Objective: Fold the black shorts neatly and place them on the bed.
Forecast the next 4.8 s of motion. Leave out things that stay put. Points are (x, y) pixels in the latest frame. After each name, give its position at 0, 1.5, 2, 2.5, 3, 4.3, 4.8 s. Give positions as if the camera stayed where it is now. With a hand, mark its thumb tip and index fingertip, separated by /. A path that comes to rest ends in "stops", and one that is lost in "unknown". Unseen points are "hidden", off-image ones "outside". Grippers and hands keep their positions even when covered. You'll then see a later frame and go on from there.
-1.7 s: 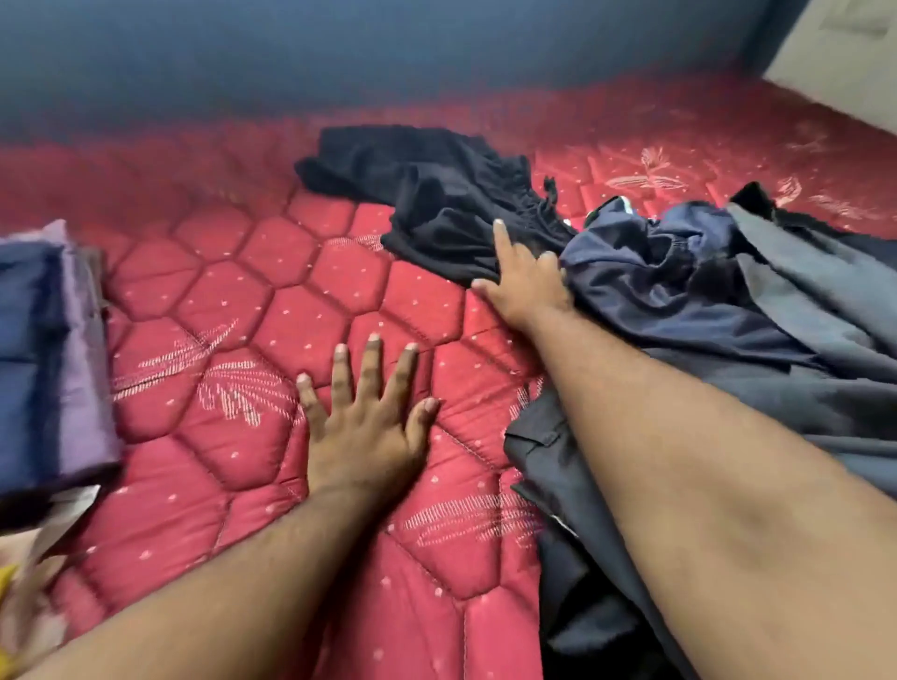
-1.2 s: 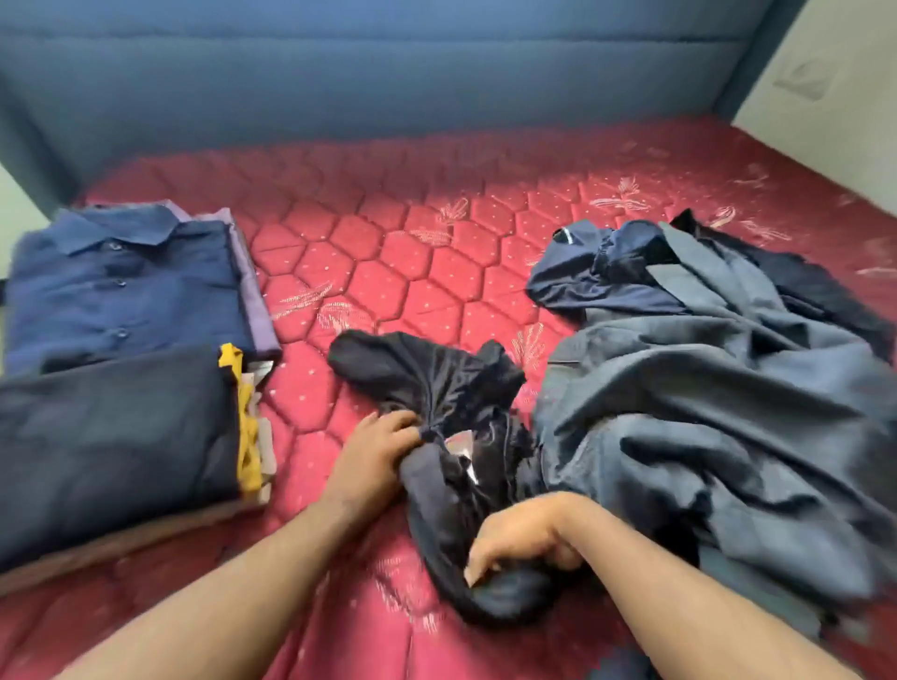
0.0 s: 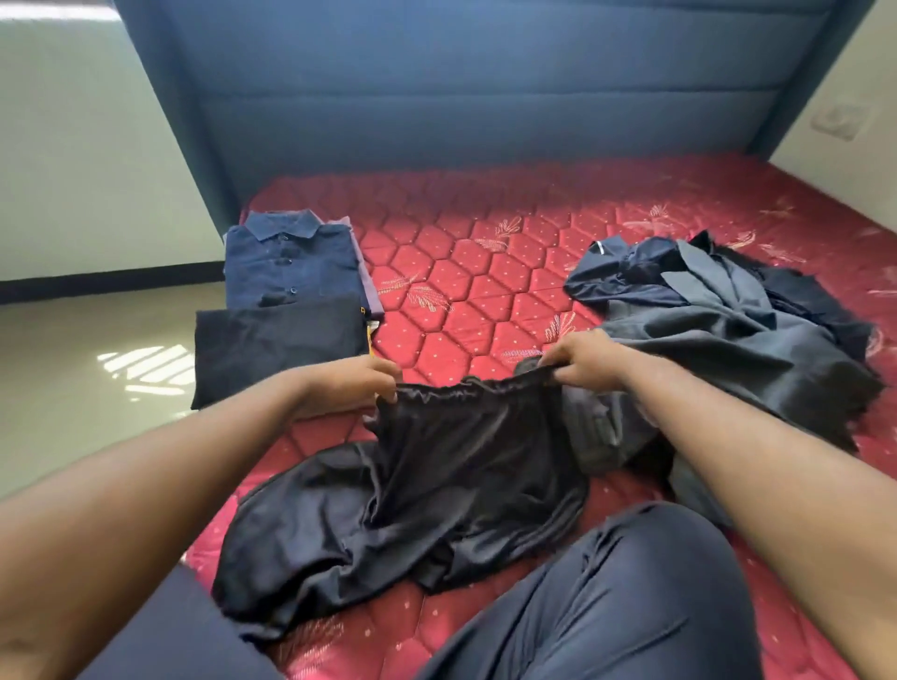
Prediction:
black shorts: (428, 491) (450, 171) outside (448, 115) (462, 34) (392, 240) (397, 264)
left hand: (390, 407)/(383, 402) (278, 25)/(280, 3) outside outside (279, 47)/outside (363, 35)/outside (386, 46)/(341, 3)
right hand: (547, 377)/(535, 379) (677, 18)/outside outside outside (677, 72)/(635, 69) (424, 277)/(407, 279) (481, 253)/(508, 265)

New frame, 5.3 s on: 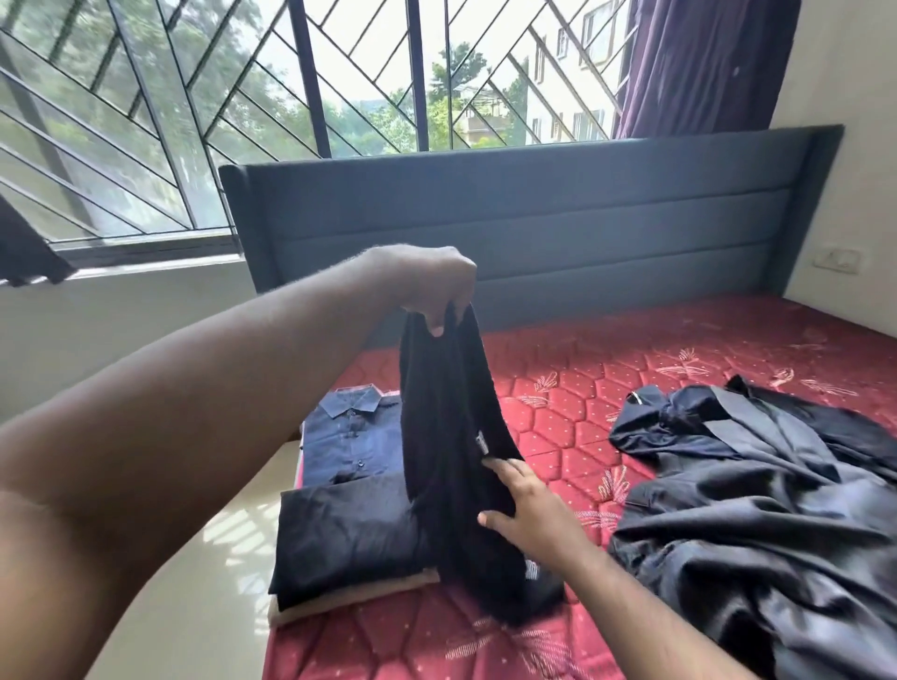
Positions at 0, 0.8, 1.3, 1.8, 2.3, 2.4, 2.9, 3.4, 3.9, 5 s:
black shorts: (462, 463) (515, 402) (495, 346) (520, 483) (507, 473) (499, 464) (543, 356) (502, 310) (520, 490) (531, 557)
left hand: (432, 338)/(448, 325) (341, 313)/(343, 309) (380, 232)/(371, 236) (544, 383)/(516, 334) (503, 342)/(505, 308) (468, 332)/(475, 303) (428, 254)/(448, 225) (445, 213)/(434, 180) (454, 572)/(482, 525) (483, 547)/(444, 530)
right hand: (479, 512)/(487, 458) (652, 256)/(658, 239) (661, 206)/(670, 174) (547, 358)/(523, 342) (544, 435)/(540, 404) (560, 408)/(569, 395) (608, 235)/(564, 204) (573, 191)/(579, 162) (598, 585)/(576, 545) (562, 554)/(589, 554)

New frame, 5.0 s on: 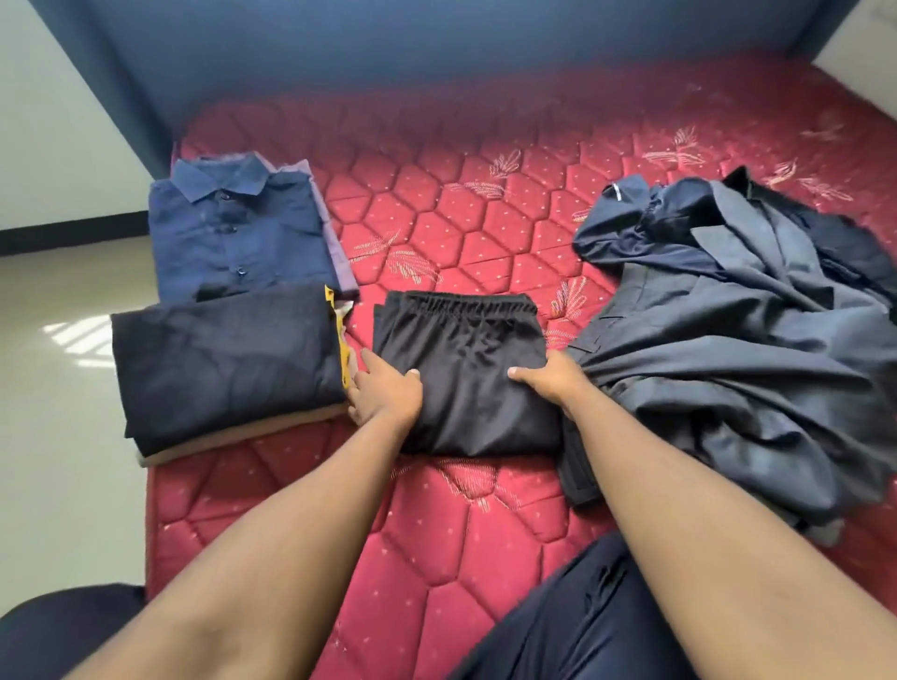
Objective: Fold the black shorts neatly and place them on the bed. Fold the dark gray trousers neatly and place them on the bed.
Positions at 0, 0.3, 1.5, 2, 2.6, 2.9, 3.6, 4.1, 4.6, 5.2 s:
black shorts: (465, 376) (454, 444) (298, 537) (214, 528) stops
dark gray trousers: (750, 379) (750, 379) (750, 379) (775, 409) (580, 559) (539, 510) (502, 542) (453, 622) (489, 554) (394, 639)
left hand: (411, 373)/(364, 354) (402, 457)/(386, 439) (292, 560)/(284, 483) (522, 475)/(508, 451) (326, 529)/(310, 466) (281, 557)/(287, 485) (287, 571)/(308, 552) (279, 505)/(293, 514) (295, 554)/(258, 516) (246, 497)/(238, 486)
right hand: (501, 376)/(528, 370) (501, 445)/(526, 419) (347, 516)/(362, 453) (591, 468)/(593, 447) (386, 579)/(390, 596) (405, 565)/(400, 531) (448, 462)/(425, 443) outside/(435, 629) (411, 531)/(360, 509) (425, 401)/(397, 375)

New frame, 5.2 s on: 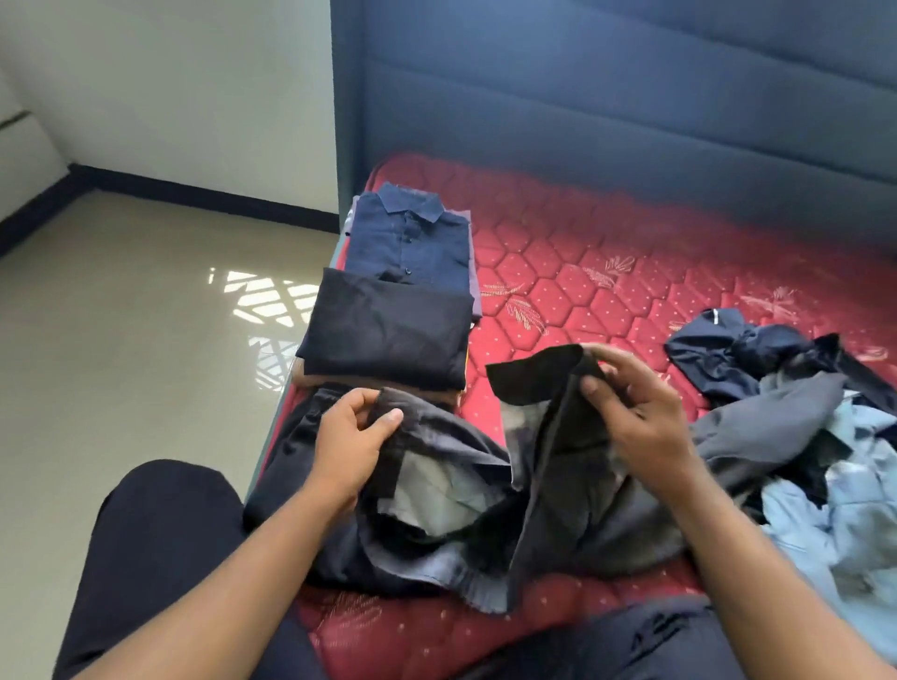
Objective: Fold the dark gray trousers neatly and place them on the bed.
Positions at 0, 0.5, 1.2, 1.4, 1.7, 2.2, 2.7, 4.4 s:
dark gray trousers: (582, 484) (564, 464) (591, 478) (601, 479) (560, 492) (571, 458) (646, 266) outside
left hand: (396, 417)/(395, 407) (414, 401)/(412, 391) (441, 455)/(441, 445) (451, 444)/(453, 431) (490, 414)/(497, 399) (486, 357)/(476, 358) (474, 256)/(440, 255) unknown
right hand: (583, 380)/(583, 350) (552, 540)/(505, 468) (503, 572)/(497, 533) (492, 504)/(492, 491) (519, 401)/(520, 388) (539, 336)/(547, 321) (779, 48)/outside unknown

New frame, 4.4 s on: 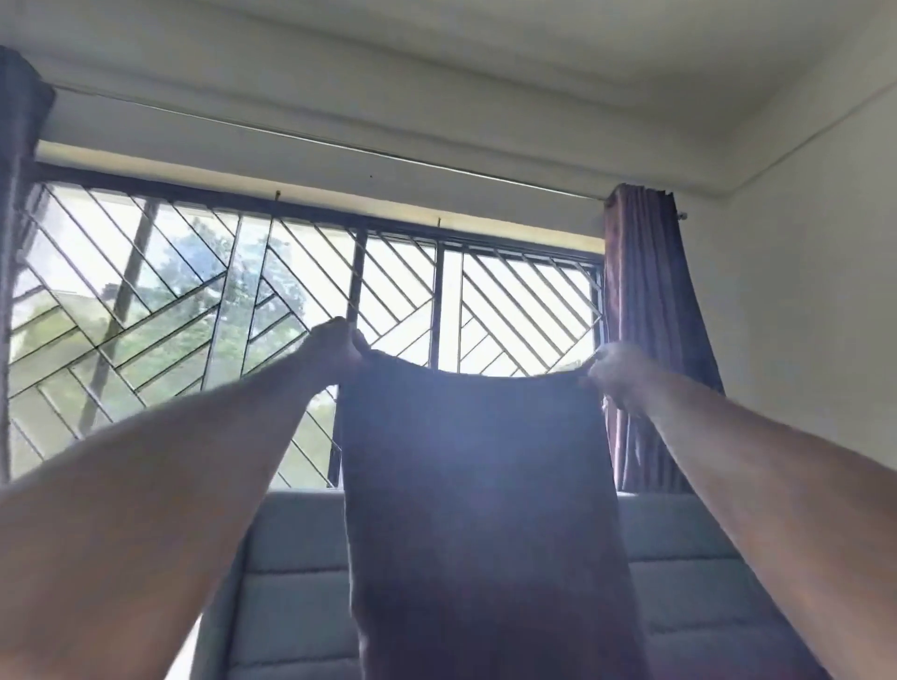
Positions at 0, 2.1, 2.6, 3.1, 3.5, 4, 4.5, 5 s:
dark gray trousers: (484, 526) (533, 528) (588, 478) (560, 553) (561, 598) outside outside outside
right hand: (590, 382)/(586, 375) (697, 416)/(704, 393) (775, 125)/(790, 116) (643, 329)/(642, 311) (754, 437)/(755, 434) unknown

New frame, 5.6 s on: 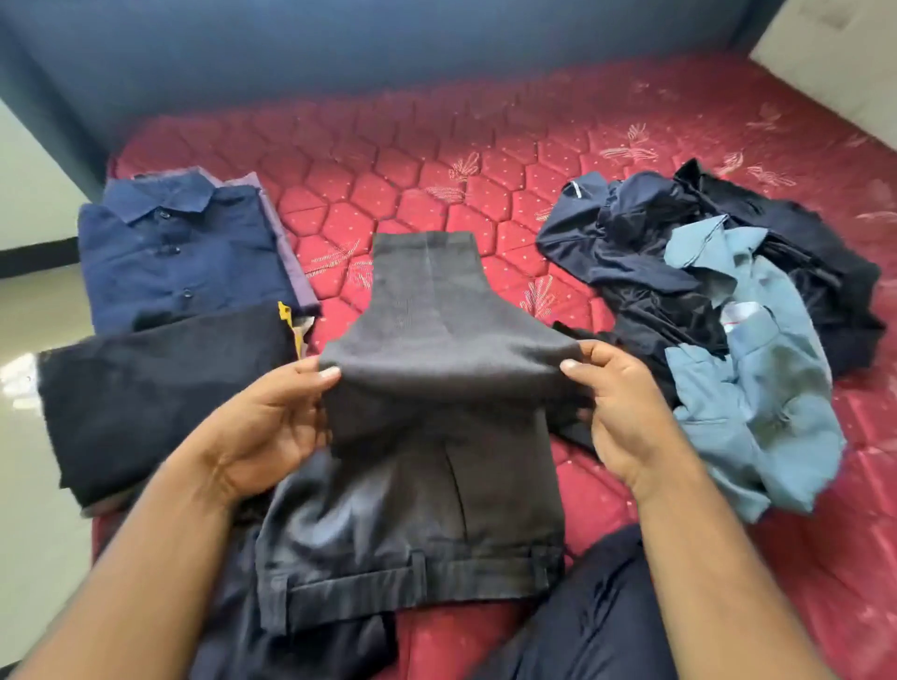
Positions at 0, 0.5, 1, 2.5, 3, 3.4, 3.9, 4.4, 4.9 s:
dark gray trousers: (435, 421) (412, 671) outside (433, 501) (444, 366) (441, 372) (436, 320) (362, 222) (367, 239)
left hand: (341, 389)/(374, 370) (245, 388)/(252, 288) unknown
right hand: (555, 363)/(552, 359) (618, 341)/(622, 367) unknown

